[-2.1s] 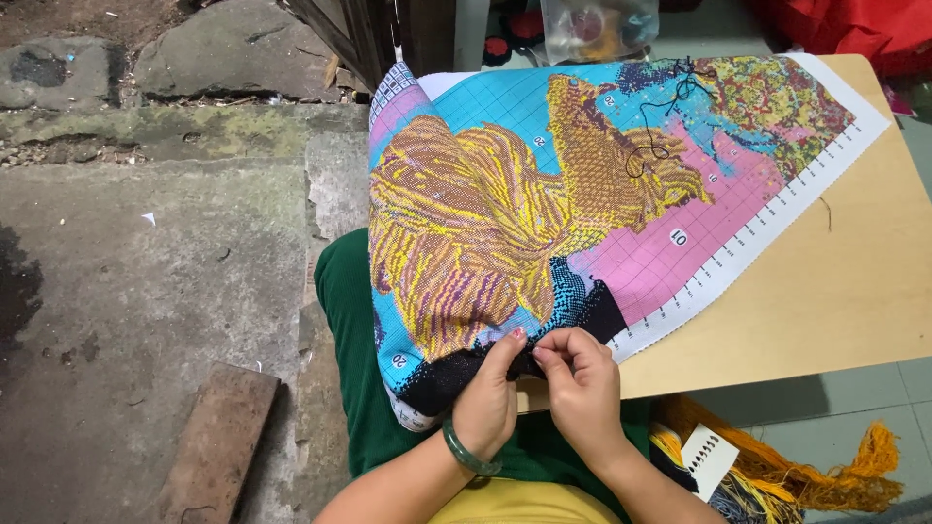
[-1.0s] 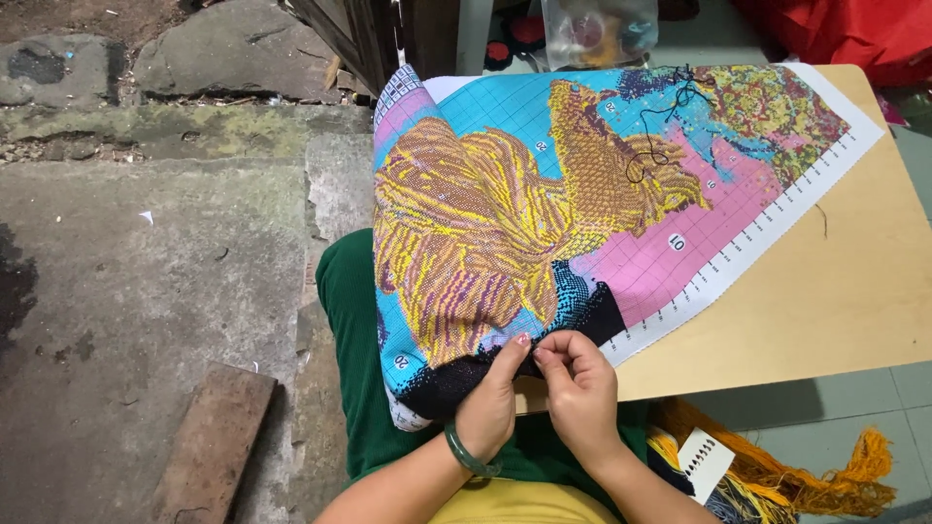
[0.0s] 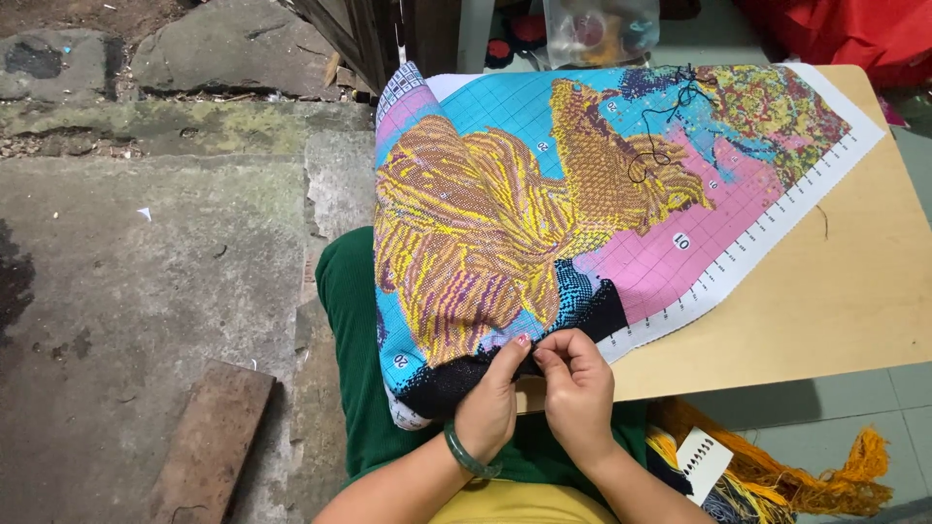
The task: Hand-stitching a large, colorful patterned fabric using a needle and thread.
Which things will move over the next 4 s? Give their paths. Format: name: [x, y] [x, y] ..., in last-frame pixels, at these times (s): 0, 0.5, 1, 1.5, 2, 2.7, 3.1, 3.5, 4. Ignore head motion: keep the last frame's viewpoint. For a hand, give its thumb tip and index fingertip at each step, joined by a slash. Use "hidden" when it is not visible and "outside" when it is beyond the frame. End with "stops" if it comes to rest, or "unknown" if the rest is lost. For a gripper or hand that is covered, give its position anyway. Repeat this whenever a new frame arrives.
needle with black thread: [532, 354] [525, 336] [619, 320] [571, 283] [529, 311] [524, 304] [517, 318] [510, 313] [510, 312]
left hand: [519, 342]/[543, 332] [511, 339]/[528, 321] [526, 352]/[549, 336] [505, 331]/[520, 319] [515, 333]/[507, 309] [517, 332]/[513, 313] [518, 334]/[517, 314] [518, 333]/[513, 308] [516, 329]/[523, 313]
right hand: [542, 355]/[538, 355] [538, 339]/[528, 332] [641, 295]/[646, 299] [585, 292]/[577, 282] [559, 316]/[537, 308] [544, 311]/[531, 303] [537, 330]/[525, 306] [541, 302]/[524, 315] [535, 302]/[517, 314]

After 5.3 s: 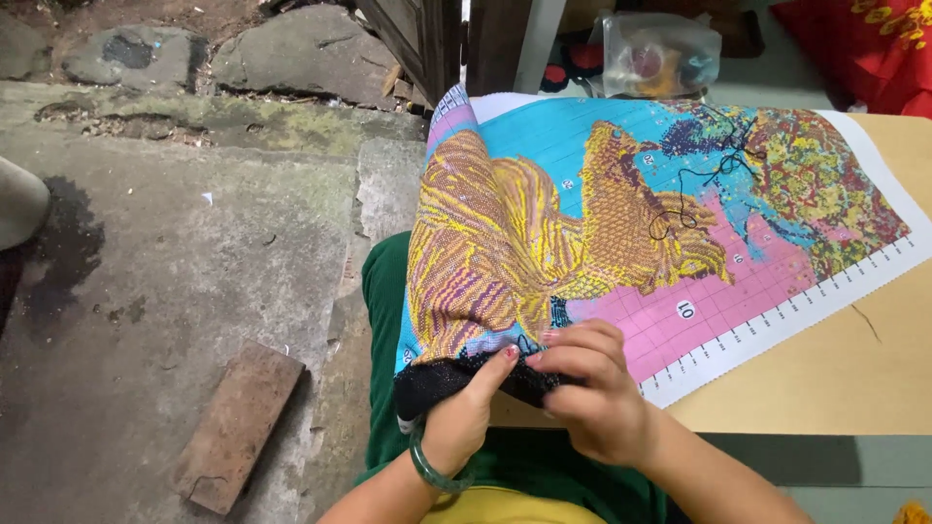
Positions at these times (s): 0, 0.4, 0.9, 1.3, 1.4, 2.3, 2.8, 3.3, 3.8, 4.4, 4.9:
needle with black thread: [526, 355] [600, 372] [537, 340] [532, 335] [533, 335] [520, 347] [520, 347] [519, 345] [526, 349] [558, 435] [544, 349]
left hand: [509, 356]/[517, 344] [507, 353]/[513, 348] [518, 361]/[521, 340] [518, 360]/[522, 332] [518, 360]/[521, 329] [521, 362]/[532, 345] [516, 366]/[531, 358] [517, 367]/[533, 357] [512, 362]/[523, 347] [515, 358]/[523, 339] [528, 373]/[531, 347]
right hand: [540, 404]/[551, 404] [619, 375]/[605, 391] [565, 350]/[545, 339] [558, 344]/[540, 335] [558, 342]/[542, 335] [543, 336]/[539, 351] [540, 338]/[536, 350] [550, 338]/[534, 348] [553, 381]/[555, 367] [544, 497]/[563, 497] [569, 365]/[549, 348]

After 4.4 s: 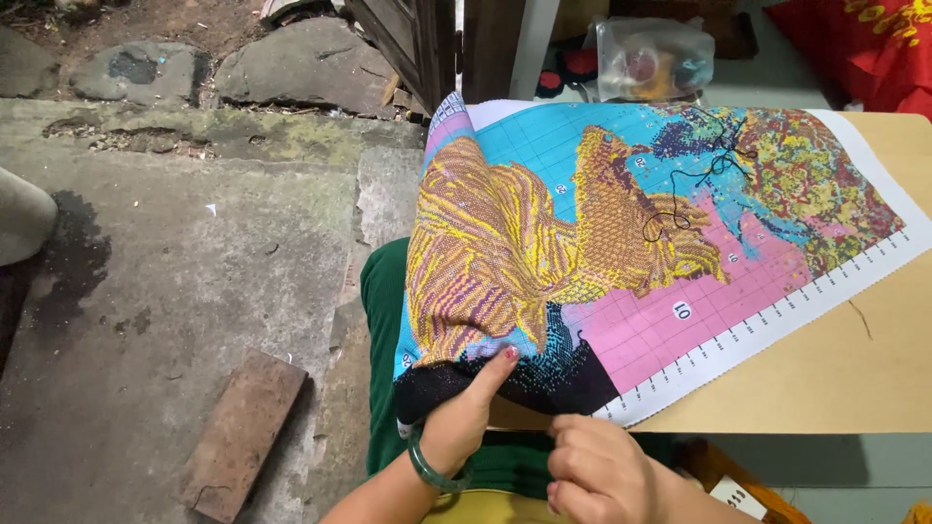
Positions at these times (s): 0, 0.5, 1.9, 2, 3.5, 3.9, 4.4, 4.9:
needle with black thread: [552, 428] [537, 345] [514, 326] [513, 326] [555, 406] [560, 385] [531, 345] [531, 346]
left hand: [510, 355]/[519, 337] [522, 369]/[526, 344] [522, 365]/[525, 363] [520, 365]/[526, 355] [507, 356]/[508, 338] [511, 363]/[520, 347] [522, 369]/[525, 347] [524, 373]/[526, 351]
right hand: [539, 490]/[558, 489] [563, 361]/[542, 343] [524, 326]/[499, 294] [521, 326]/[500, 292] [529, 461]/[550, 476] [568, 402]/[560, 388] [557, 370]/[539, 346] [559, 370]/[538, 349]

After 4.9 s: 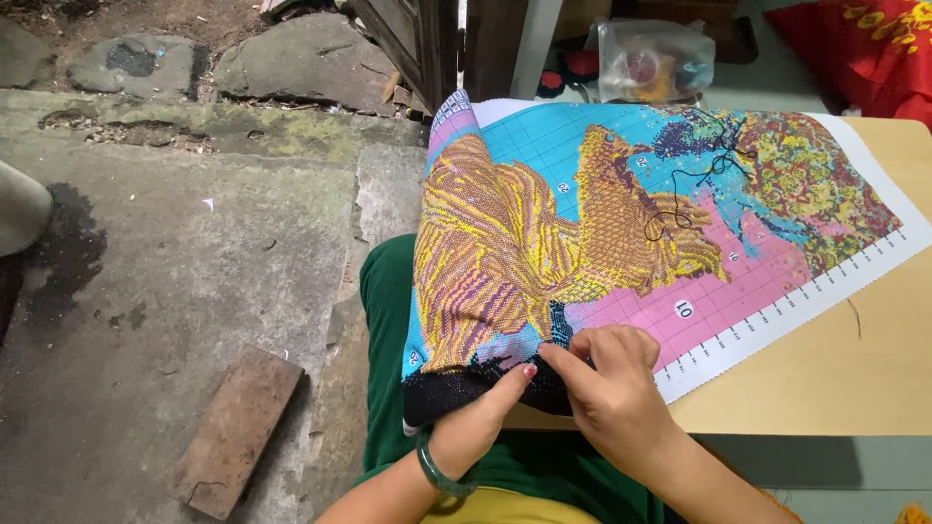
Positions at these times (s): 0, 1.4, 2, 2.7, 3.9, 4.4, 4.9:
left hand: [530, 371]/[532, 351] [511, 356]/[512, 339] [514, 361]/[508, 338] [522, 363]/[518, 342] [520, 363]/[518, 340] [521, 363]/[519, 339] [514, 360]/[516, 344]
right hand: [565, 370]/[545, 348] [564, 366]/[549, 352] [564, 365]/[546, 354] [562, 363]/[547, 351] stops

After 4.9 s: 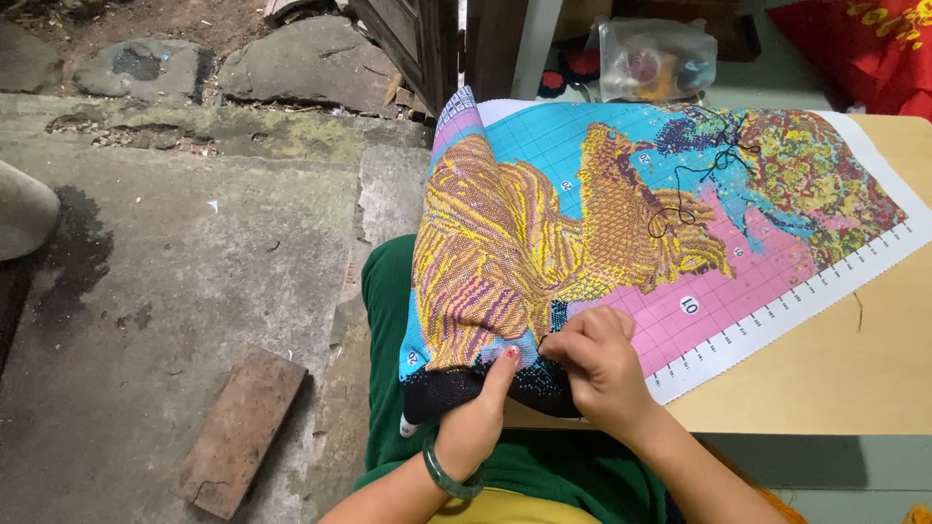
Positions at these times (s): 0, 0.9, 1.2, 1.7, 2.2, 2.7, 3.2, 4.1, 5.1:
colorful goldfish cross-stitch fabric: [593, 259] [597, 257] [597, 256] [602, 253] [602, 254] [600, 254] [601, 256] [599, 254] [699, 251]
needle with black thread: [539, 349] [547, 372] [543, 375] [541, 379] [542, 380] [549, 376] [551, 375] [569, 315] [707, 415]
left hand: [513, 358]/[515, 342] [536, 373]/[540, 361] [536, 377]/[547, 366] [535, 357]/[550, 349] [532, 362]/[547, 359] [534, 366]/[552, 358] [534, 366]/[553, 360] [522, 363]/[528, 342] [625, 419]/[662, 375]
right hand: [561, 355]/[544, 354] [557, 383]/[556, 380] [553, 387]/[549, 377] [550, 388]/[543, 384] [551, 390]/[548, 387] [555, 386]/[579, 369] [560, 383]/[583, 362] [606, 286]/[603, 298] [794, 442]/[805, 440]

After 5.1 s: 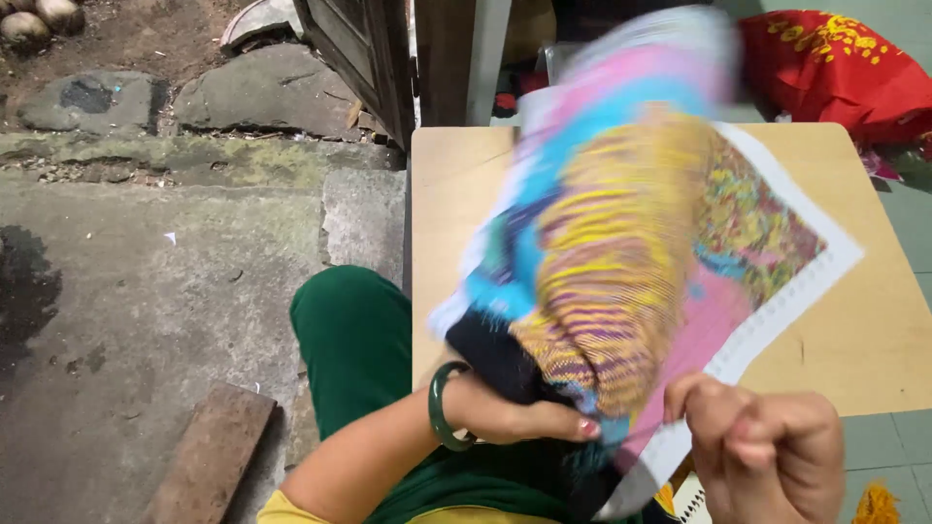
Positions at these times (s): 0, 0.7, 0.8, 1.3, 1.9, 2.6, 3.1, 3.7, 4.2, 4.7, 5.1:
colorful goldfish cross-stitch fabric: [648, 262] [603, 253] [594, 241] [567, 228] [555, 228] [619, 262] [604, 269] [569, 261] stops
needle with black thread: [666, 419] [502, 294] [498, 290] [457, 279] [471, 254] [524, 302] [459, 247] [444, 246] [439, 267] stops
left hand: [590, 430]/[623, 383] [484, 319]/[464, 285] [487, 337]/[466, 303] [441, 288]/[433, 269] [415, 271]/[414, 282] [458, 258]/[448, 235] [459, 305]/[447, 293] [443, 280]/[437, 272] [445, 282]/[437, 269] [453, 282]/[436, 266] [453, 281]/[437, 267]
right hand: [744, 440]/[754, 437] [525, 254]/[521, 252] [516, 254]/[516, 244] [492, 231]/[487, 234] [505, 224]/[508, 226] [565, 270]/[566, 262] [485, 202]/[484, 198] [459, 233]/[445, 246] [448, 254]/[442, 270] [455, 244]/[443, 264] [455, 244]/[440, 265]

